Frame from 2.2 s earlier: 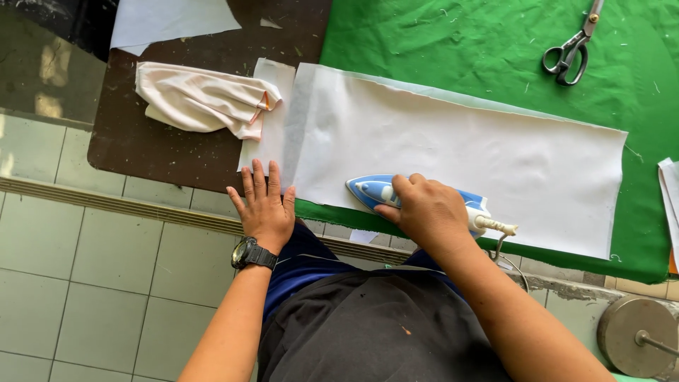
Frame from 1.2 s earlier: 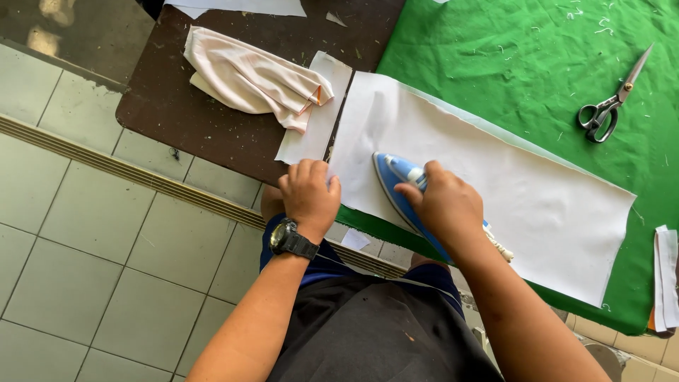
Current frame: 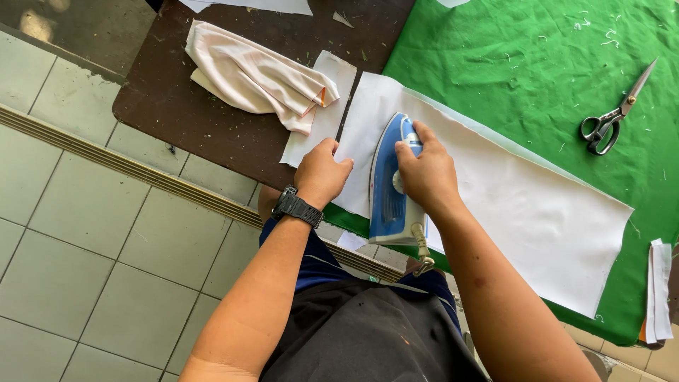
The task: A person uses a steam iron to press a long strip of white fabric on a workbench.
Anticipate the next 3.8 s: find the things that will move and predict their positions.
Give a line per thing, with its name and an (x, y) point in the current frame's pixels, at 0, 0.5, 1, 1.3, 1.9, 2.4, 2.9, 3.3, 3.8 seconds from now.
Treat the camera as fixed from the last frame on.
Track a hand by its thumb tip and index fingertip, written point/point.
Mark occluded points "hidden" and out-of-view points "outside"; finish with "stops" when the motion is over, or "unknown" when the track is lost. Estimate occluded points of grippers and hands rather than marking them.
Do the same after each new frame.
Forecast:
blue and white steam iron: (398, 183) (398, 152) (377, 195) (368, 222) (396, 153) (407, 148) (379, 191) (370, 206) (373, 203)
left hand: (348, 162)/(341, 158) (332, 171)/(325, 170) (331, 173)/(323, 175) (331, 173)/(324, 174) (326, 171)/(321, 175) (325, 168)/(319, 173) (324, 165)/(320, 171) stops
right hand: (403, 143)/(419, 124) (407, 106)/(424, 91) (379, 158)/(398, 138) (366, 190)/(385, 165) (403, 113)/(417, 96) (410, 105)/(426, 86) (383, 151)/(403, 132) (366, 166)/(393, 144) (377, 166)/(402, 166)

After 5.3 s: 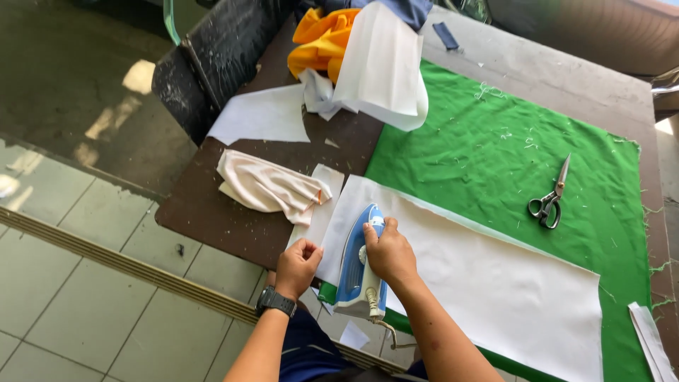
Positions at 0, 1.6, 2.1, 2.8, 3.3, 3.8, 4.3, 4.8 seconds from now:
blue and white steam iron: (362, 263) (369, 260) (393, 286) (366, 238) (356, 284) (351, 282) (359, 258) (377, 221)
right hand: (371, 224)/(385, 223) (369, 225)/(390, 224) (381, 264)/(384, 270) (360, 207)/(381, 206) (359, 256)/(379, 250) (352, 254)/(372, 250) (364, 224)/(381, 223) (379, 188)/(393, 189)

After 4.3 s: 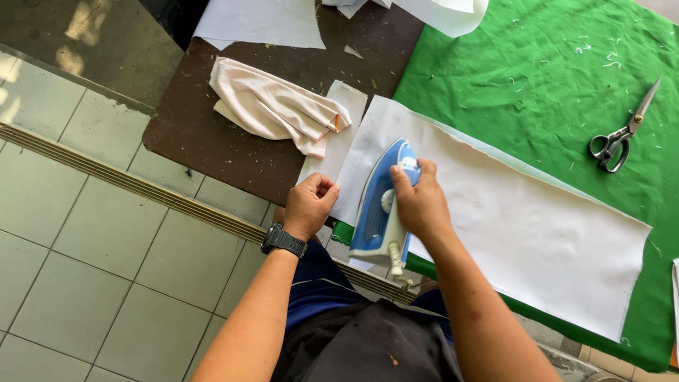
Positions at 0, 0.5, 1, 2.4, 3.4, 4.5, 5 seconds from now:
blue and white steam iron: (385, 205) (409, 160) (377, 222) (413, 145) (457, 192) (432, 212) (420, 232)
left hand: (336, 189)/(334, 192) (335, 188)/(333, 191) (334, 191)/(331, 193) (387, 223)/(385, 201) (405, 215)/(390, 179) (372, 268)/(365, 233) (336, 219)/(317, 200)
right hand: (395, 167)/(415, 164) (417, 120)/(433, 121) (382, 186)/(402, 181) (415, 107)/(432, 102) (435, 172)/(452, 157) (401, 203)/(415, 182) (385, 230)/(398, 205)

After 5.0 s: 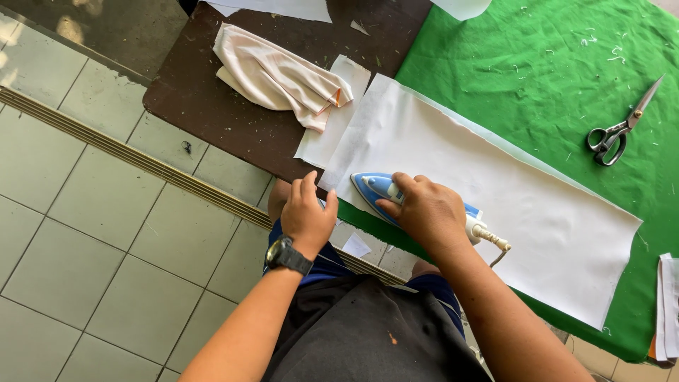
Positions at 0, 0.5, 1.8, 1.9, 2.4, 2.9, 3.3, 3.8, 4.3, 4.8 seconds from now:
blue and white steam iron: (416, 206) (408, 210) (405, 218) (405, 219) (404, 217) (405, 218) (421, 223) (422, 227) (402, 201) (403, 199)
left hand: (333, 193)/(316, 174) (330, 184)/(322, 189) (327, 180)/(322, 187) (327, 180)/(322, 187) (327, 180)/(321, 187) (328, 182)/(322, 188) (327, 182)/(322, 188) (327, 180)/(323, 186) (322, 176)/(316, 186) (325, 174)/(319, 186)
right hand: (382, 203)/(396, 180) (375, 210)/(389, 187) (381, 203)/(411, 197) (381, 204)/(413, 198) (378, 202)/(411, 197) (380, 207)/(407, 201) (404, 219)/(428, 210) (402, 225)/(422, 210) (372, 201)/(393, 188) (374, 201)/(395, 189)

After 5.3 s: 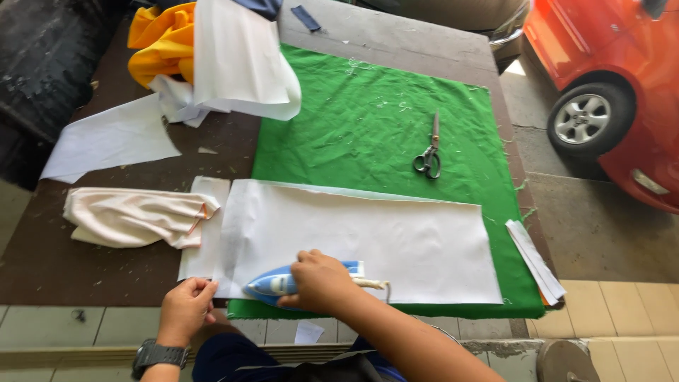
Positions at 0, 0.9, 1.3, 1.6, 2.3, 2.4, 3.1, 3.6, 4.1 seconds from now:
blue and white steam iron: (304, 285) (292, 256) (307, 292) (302, 274) (294, 256) (294, 264) (292, 290) (324, 291) (373, 288)
left hand: (216, 285)/(215, 295) (208, 291)/(207, 298) (233, 308)/(225, 298) (293, 315)/(269, 282) (288, 316)/(270, 284) (286, 318)/(268, 286) (267, 327)/(254, 294) (270, 328)/(256, 294) (320, 325)/(308, 284)
right hand: (278, 306)/(298, 282) (273, 259)/(290, 240) (292, 304)/(309, 281) (280, 272)/(302, 247) (272, 246)/(288, 227) (274, 256)/(288, 235) (279, 286)/(287, 262) (311, 296)/(315, 268) (364, 299)/(363, 273)

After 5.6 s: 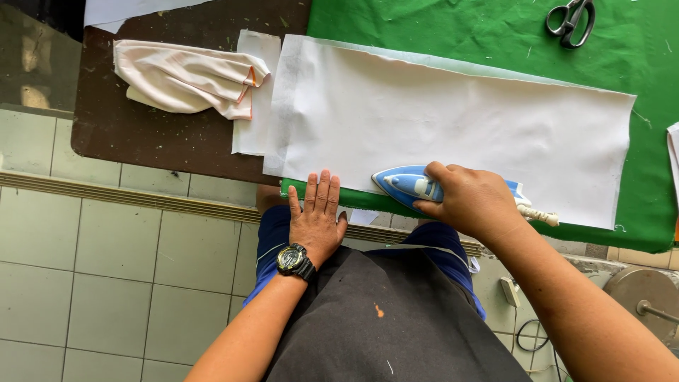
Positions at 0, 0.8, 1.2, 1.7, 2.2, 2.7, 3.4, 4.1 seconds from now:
blue and white steam iron: (446, 194) (369, 175) (365, 174) (362, 176) (371, 173) (324, 173) (315, 164) (307, 145)
left hand: (342, 214)/(337, 177) (304, 209)/(288, 174) (303, 209)/(289, 174) (299, 211)/(288, 174) (297, 207)/(286, 174) (296, 206)/(285, 174) stops
right hand: (421, 205)/(431, 177) (341, 188)/(349, 161) (336, 187)/(344, 160) (333, 188)/(341, 161) (348, 156)/(367, 126) (314, 139)/(339, 113) (309, 124)/(335, 101) (293, 109)/(321, 84)

